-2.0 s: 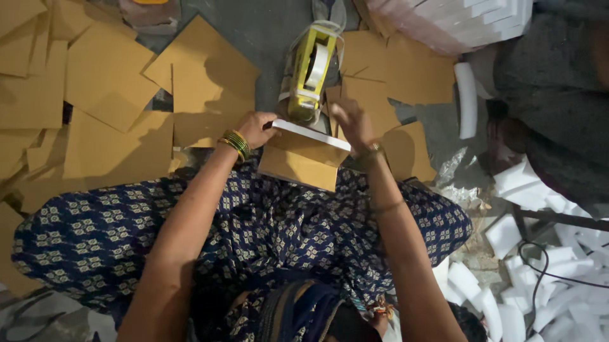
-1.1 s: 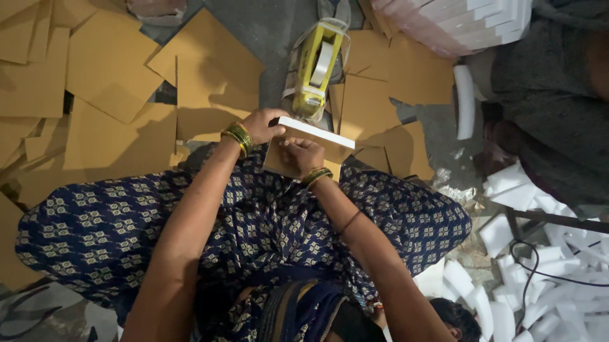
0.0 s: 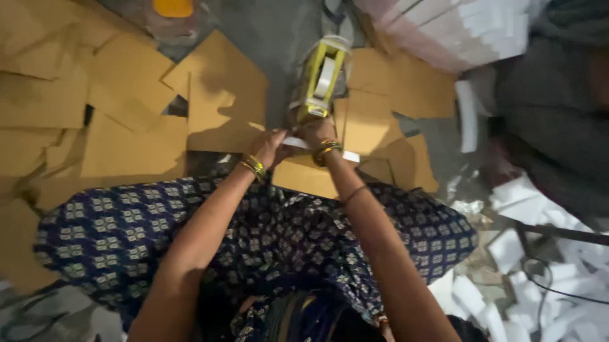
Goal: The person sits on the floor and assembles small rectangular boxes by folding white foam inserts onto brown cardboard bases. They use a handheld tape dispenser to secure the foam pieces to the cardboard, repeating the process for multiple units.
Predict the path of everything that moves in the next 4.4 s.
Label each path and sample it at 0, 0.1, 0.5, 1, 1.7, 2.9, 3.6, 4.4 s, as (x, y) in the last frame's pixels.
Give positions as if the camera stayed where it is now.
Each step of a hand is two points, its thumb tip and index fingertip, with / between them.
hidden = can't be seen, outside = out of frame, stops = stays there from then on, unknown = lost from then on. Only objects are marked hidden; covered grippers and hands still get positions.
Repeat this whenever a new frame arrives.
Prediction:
cardboard-covered white box: (314, 168) (317, 156) (316, 164) (320, 155) (282, 153) (276, 155) (281, 153) (309, 163)
left hand: (296, 143)/(293, 124) (296, 144)/(292, 123) (293, 145)/(296, 130) (296, 158)/(295, 135) (291, 145)/(297, 134) (301, 151)/(296, 138) (296, 144)/(300, 124) (282, 138)/(277, 131)
right hand: (297, 125)/(306, 120) (297, 125)/(302, 121) (303, 133)/(303, 119) (297, 143)/(297, 128) (344, 124)/(339, 122) (324, 142)/(327, 148) (317, 150)/(319, 133) (321, 96)/(320, 101)

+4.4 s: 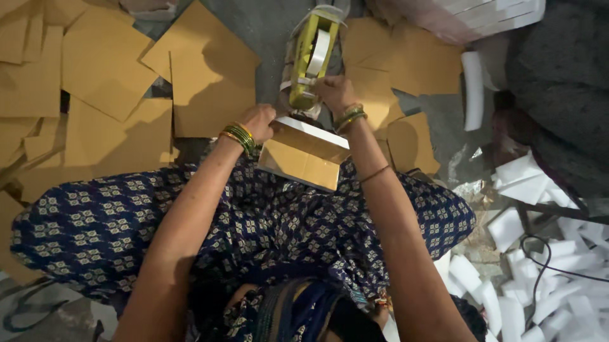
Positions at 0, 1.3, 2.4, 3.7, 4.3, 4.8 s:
brown cardboard sheet: (213, 95) (213, 95) (213, 95) (219, 67) (236, 127) (264, 137)
white folded box insert: hidden hidden hidden hidden (421, 4) (313, 170)
left hand: (274, 128)/(269, 120) (285, 127)/(282, 118) (291, 150)/(285, 133) (201, 85)/(200, 74) (216, 101)/(222, 91) (267, 120)/(267, 112)
right hand: (313, 83)/(312, 88) (305, 99)/(308, 106) (334, 163)/(338, 138) outside (432, 71)/(445, 70) (311, 191)/(309, 185)

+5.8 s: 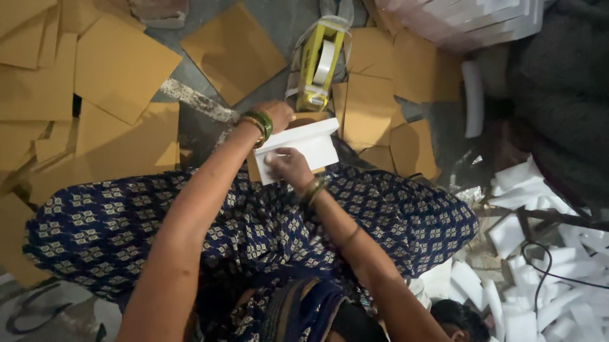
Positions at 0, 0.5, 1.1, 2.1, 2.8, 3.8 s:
brown cardboard sheet: (287, 144) (285, 151) (283, 152) (285, 153) (284, 159) (284, 132)
white folded box insert: (298, 150) (290, 155) (287, 156) (288, 189) (290, 165) (317, 174)
left hand: (290, 116)/(287, 120) (283, 121)/(290, 123) (295, 127)/(286, 129) (297, 142)/(297, 140) (292, 125)/(286, 132) (269, 117)/(271, 115)
right hand: (268, 158)/(276, 152) (304, 180)/(292, 137) (306, 166)/(286, 130) (298, 171)/(300, 169) (301, 160)/(300, 133) (338, 161)/(331, 144)

